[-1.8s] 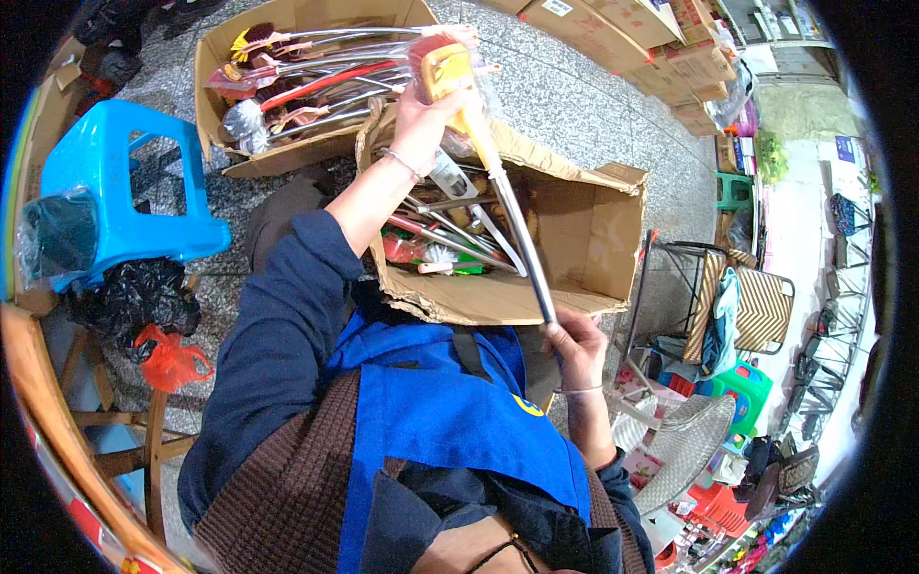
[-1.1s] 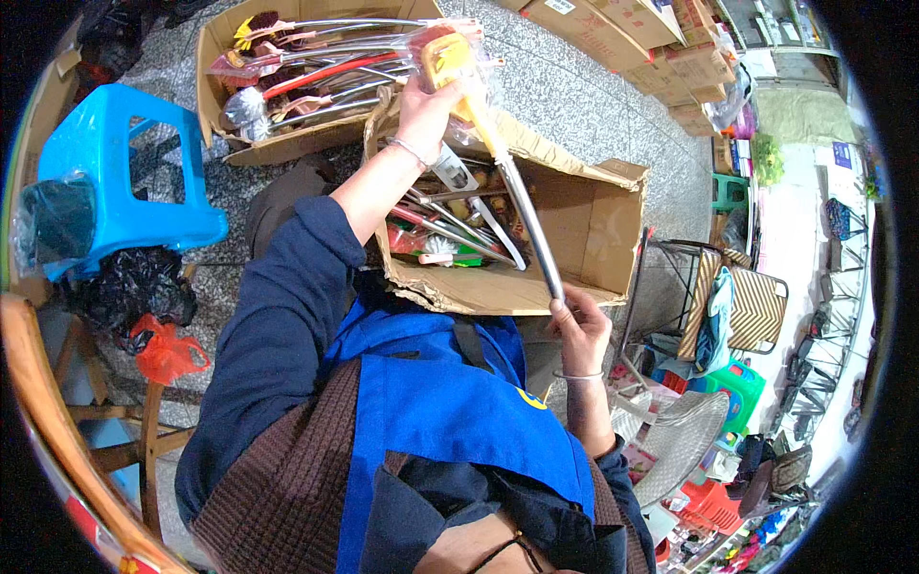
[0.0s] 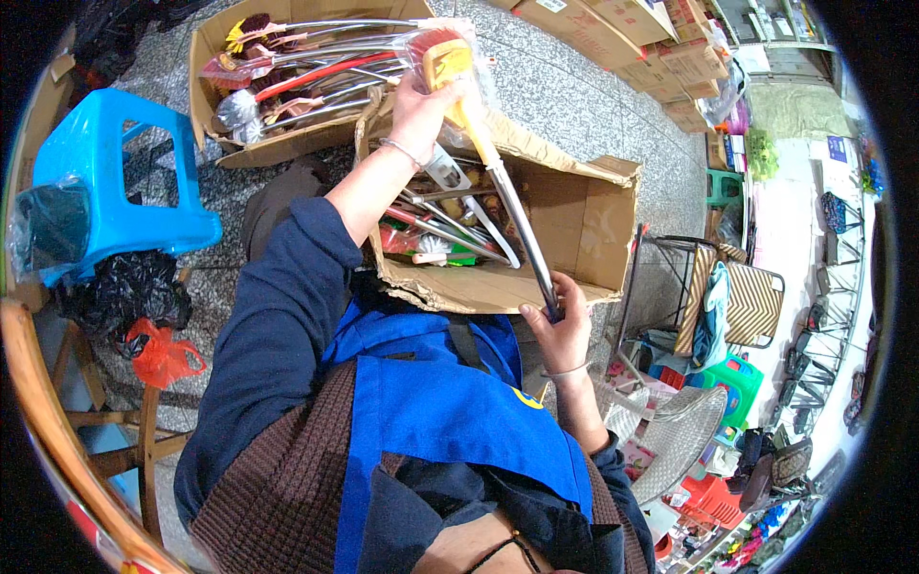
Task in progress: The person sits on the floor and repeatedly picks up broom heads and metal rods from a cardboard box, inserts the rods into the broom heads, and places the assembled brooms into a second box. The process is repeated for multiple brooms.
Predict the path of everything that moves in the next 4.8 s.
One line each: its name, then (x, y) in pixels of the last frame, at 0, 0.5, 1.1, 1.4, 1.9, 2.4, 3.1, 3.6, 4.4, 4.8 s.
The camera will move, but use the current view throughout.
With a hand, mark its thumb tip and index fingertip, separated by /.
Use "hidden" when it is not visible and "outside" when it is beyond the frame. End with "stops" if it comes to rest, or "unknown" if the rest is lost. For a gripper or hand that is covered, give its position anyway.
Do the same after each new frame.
yellow-headed broom with metal handle: (511, 198) (503, 208) (506, 198) (506, 209) (515, 200) (503, 210) (570, 113) (371, 63) (353, 88) (353, 88)
metal rod with red and yellow tip: hidden hidden hidden hidden hidden hidden hidden hidden (452, 234) (412, 224)
torn deep cardboard box: (507, 218) (507, 218) (507, 218) (507, 218) (507, 218) (507, 218) (489, 208) (489, 205) (499, 209) (493, 203)
left hand: (460, 85)/(447, 68) (467, 86)/(459, 67) (467, 90)/(452, 70) (468, 86)/(456, 65) (465, 90)/(447, 70) (475, 94)/(462, 71) (495, 152)/(489, 130) (468, 192)/(466, 172) (462, 91)/(464, 87) (457, 101)/(460, 96)
right hand: (532, 303)/(552, 281) (539, 308)/(522, 306) (538, 298)/(533, 294) (534, 305)/(523, 303) (547, 301)/(550, 298) (529, 321)/(514, 329) (608, 211)/(607, 205) (458, 58)/(454, 14) (469, 220)/(462, 206) (434, 219)/(430, 214)

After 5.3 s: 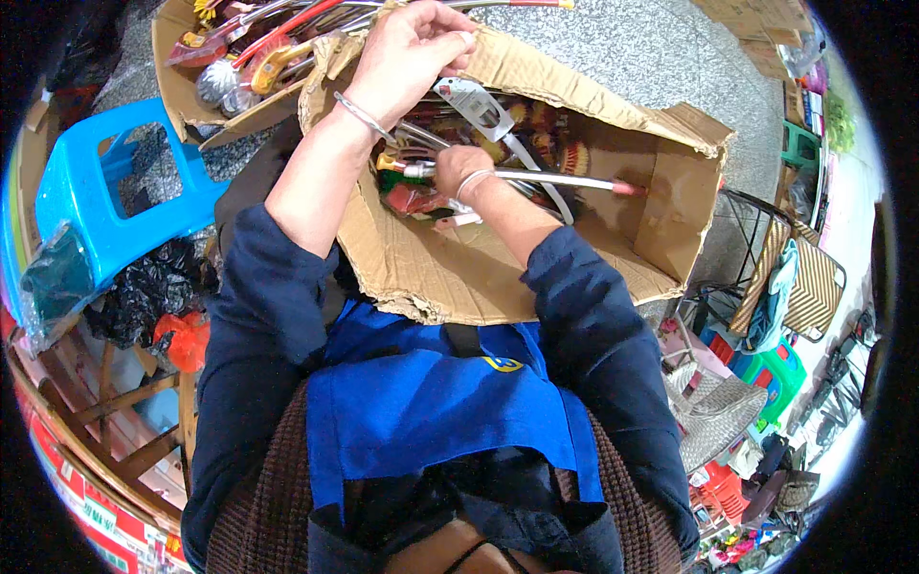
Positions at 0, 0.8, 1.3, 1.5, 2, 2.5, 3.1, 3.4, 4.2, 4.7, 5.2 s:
red broom head in plastic wrap: (412, 199) (412, 199) (404, 198) (403, 199) (412, 210) (441, 230) (502, 182) (542, 52) (377, 30) (388, 19) (382, 25)
metal rod with red and yellow tip: (520, 177) (500, 196) (425, 172) (424, 177) (443, 201) (503, 208) (572, 175) (599, 91) (637, 232) (629, 250) (651, 277)
torn deep cardboard box: (517, 184) (500, 178) (502, 180) (499, 179) (501, 178) (507, 180) (523, 185) (528, 205) stops
left hand: (464, 36)/(470, 27) (470, 42)/(473, 37) (472, 44)/(475, 39) (474, 44)/(476, 38) (477, 46)/(477, 42) (478, 49)/(477, 46) (489, 40)/(493, 35) (539, 112)/(535, 22) outside outside outside
right hand: (444, 174)/(450, 174) (492, 163)/(502, 154) (423, 199)/(413, 174) (426, 208)/(403, 166) (441, 223)/(424, 187) (464, 244)/(470, 225) (561, 229)/(553, 211) (556, 113)/(574, 103) (620, 232)/(637, 205) (604, 248)/(622, 214) (619, 247)/(638, 212)

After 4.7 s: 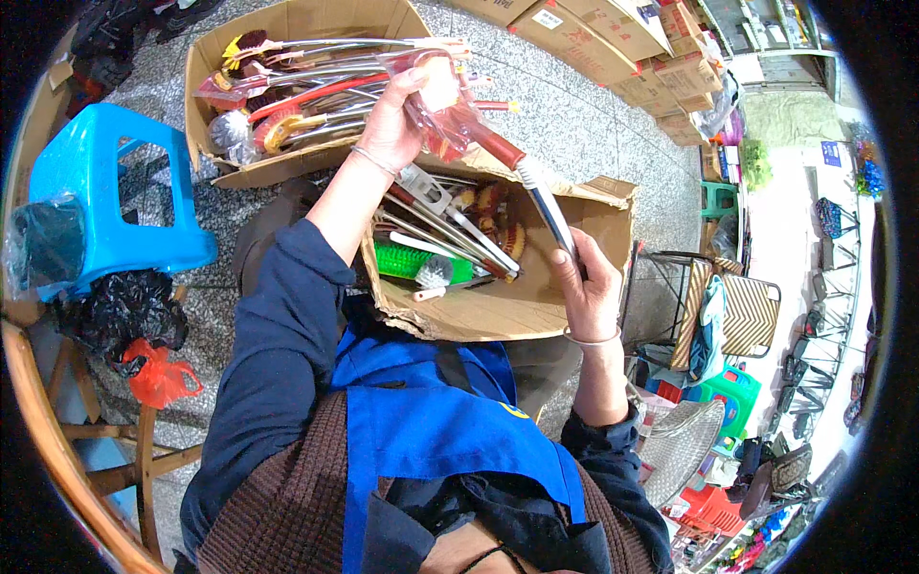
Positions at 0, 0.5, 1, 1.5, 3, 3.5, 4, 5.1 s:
red broom head in plastic wrap: (445, 106) (448, 108) (461, 131) (493, 160) (435, 113) stops
metal rod with red and yellow tip: (570, 251) (588, 269) (526, 269) (550, 230) (533, 276) (534, 273) (537, 267) (539, 265)
left hand: (411, 70)/(443, 59) (437, 85)/(454, 70) (466, 119)/(475, 105) (496, 139)/(500, 117) (456, 110)/(457, 103) (459, 111)/(459, 105) (467, 122)/(461, 106) (467, 129)/(460, 114)
right hand: (554, 254)/(562, 234) (563, 255)/(572, 233) (526, 273)/(506, 265) (516, 219)/(518, 212) (523, 279)/(530, 262) (522, 273)/(532, 256) (529, 268)/(533, 255) (518, 258)/(529, 237)

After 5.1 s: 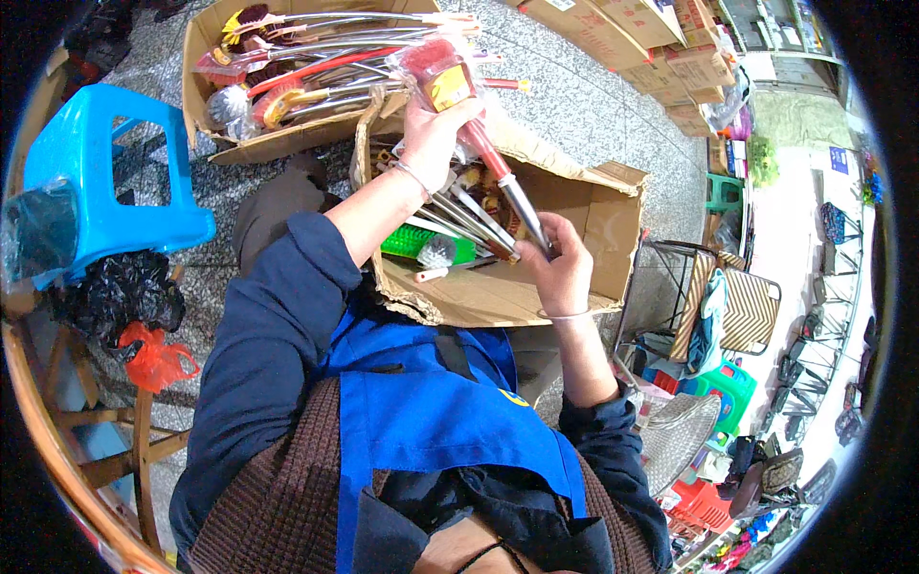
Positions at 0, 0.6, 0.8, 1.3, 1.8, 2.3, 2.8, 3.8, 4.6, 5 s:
red broom head in plastic wrap: (449, 89) (457, 88) (441, 84) (463, 81) (451, 82) (457, 82) (465, 79) (544, 20) (243, 120) (243, 120)
metal rod with red and yellow tip: (547, 250) (533, 277) (570, 266) (537, 295) (576, 265) (548, 240) (537, 291) (647, 204) (375, 96) hidden
left hand: (477, 105)/(470, 90) (481, 106)/(476, 94) (470, 99)/(462, 86) (484, 107)/(478, 95) (473, 101)/(466, 87) (479, 106)/(475, 92) (487, 102)/(481, 84) (536, 164)/(510, 122) (494, 144)/(491, 129) (463, 63)/(473, 59)
right hand: (526, 242)/(538, 221) (518, 239)/(510, 233) (533, 236)/(549, 221) (532, 244)/(507, 263) (542, 229)/(558, 213) (535, 233)/(538, 229) (526, 247)/(509, 251) (635, 190)/(646, 189) (519, 132)/(524, 110) (484, 219)/(483, 200)

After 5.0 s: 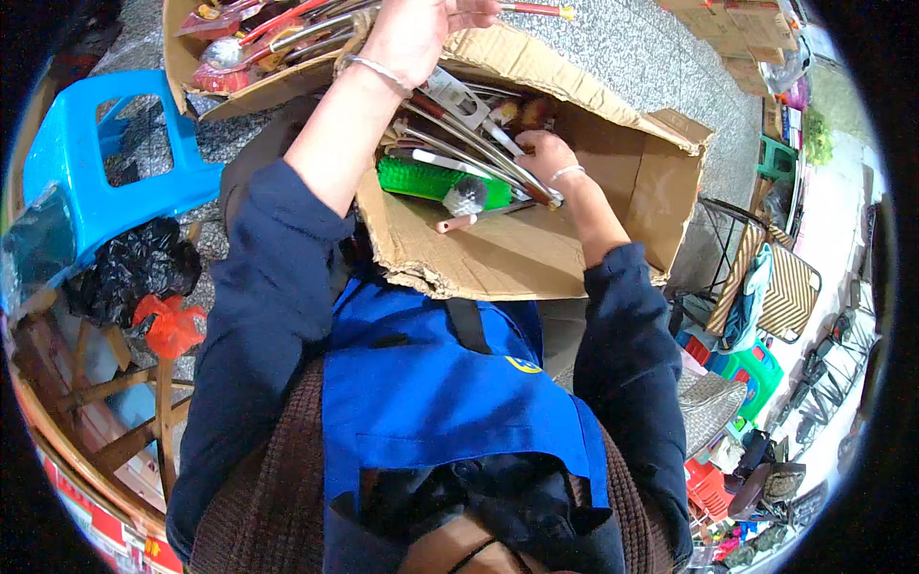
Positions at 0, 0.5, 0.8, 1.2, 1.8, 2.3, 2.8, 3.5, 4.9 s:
gray hand brush with label: (495, 132) (494, 143) (491, 150) (504, 143) (616, 252) (669, 162) (706, 258) (598, 384) hidden
yellow-headed broom with metal handle: hidden hidden hidden hidden hidden hidden (605, 402) (605, 402) (573, 397)
left hand: outside outside outside (485, 2)/outside (521, 175)/(560, 131) (538, 172)/(549, 148) (621, 305)/(632, 257) (550, 220)/(558, 203) (511, 235)/(521, 221)
right hand: (519, 162)/(520, 140) (505, 184)/(519, 167) (497, 185)/(512, 170) (509, 166)/(516, 150) (608, 266)/(603, 243) (680, 313)/(728, 307) (578, 323)/(642, 282) (540, 388)/(544, 387) (548, 378)/(525, 376)

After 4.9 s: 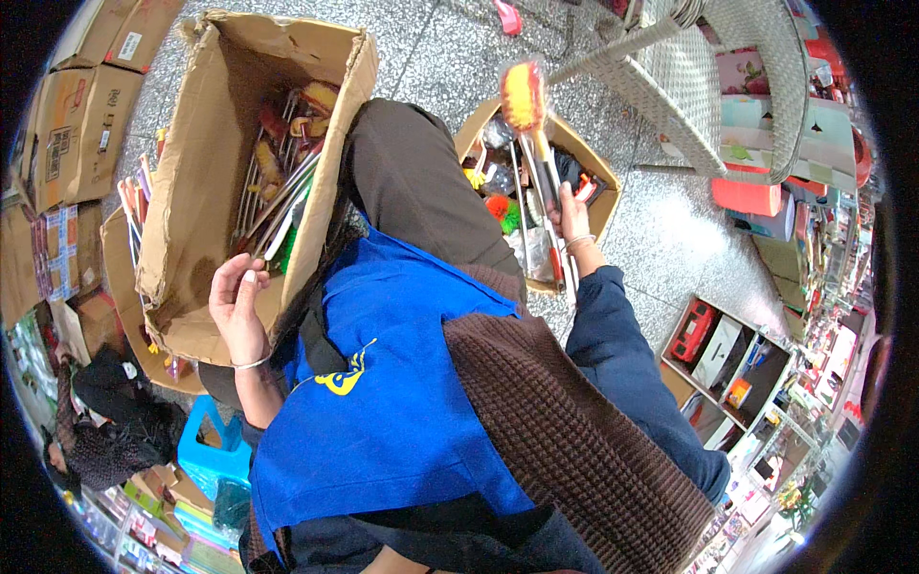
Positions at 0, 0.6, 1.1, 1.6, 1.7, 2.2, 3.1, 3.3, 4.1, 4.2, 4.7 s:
yellow-headed broom with metal handle: (551, 194) (149, 324) (174, 313) (167, 342) (174, 336) (109, 272) (143, 328) stops
small brush with pink handle: (312, 233) (312, 233) (312, 233) (312, 233) (312, 233) (312, 233) (312, 233) (312, 233) (315, 233) (320, 230) (293, 222)
torn deep cardboard box: (256, 187) (256, 187) (256, 187) (256, 187) (256, 187) (256, 187) (256, 188) (254, 202) (257, 221) stops
left hand: (250, 274)/(246, 258) (129, 273)/(139, 225) (111, 346)/(115, 346) (110, 325)/(136, 327) (114, 318)/(138, 322) (126, 286)/(131, 267) (163, 265)/(163, 258) (162, 250)/(161, 242) (155, 256)/(156, 254) stops
right hand: (564, 182)/(550, 206) (234, 229)/(202, 218) (298, 200)/(250, 179) (387, 200)/(404, 181) (394, 216)/(410, 199) (219, 133)/(236, 101) (180, 141)/(150, 136) (299, 152)/(282, 141) (334, 234)/(320, 213) (342, 224)/(326, 211) (295, 199)/(282, 198)

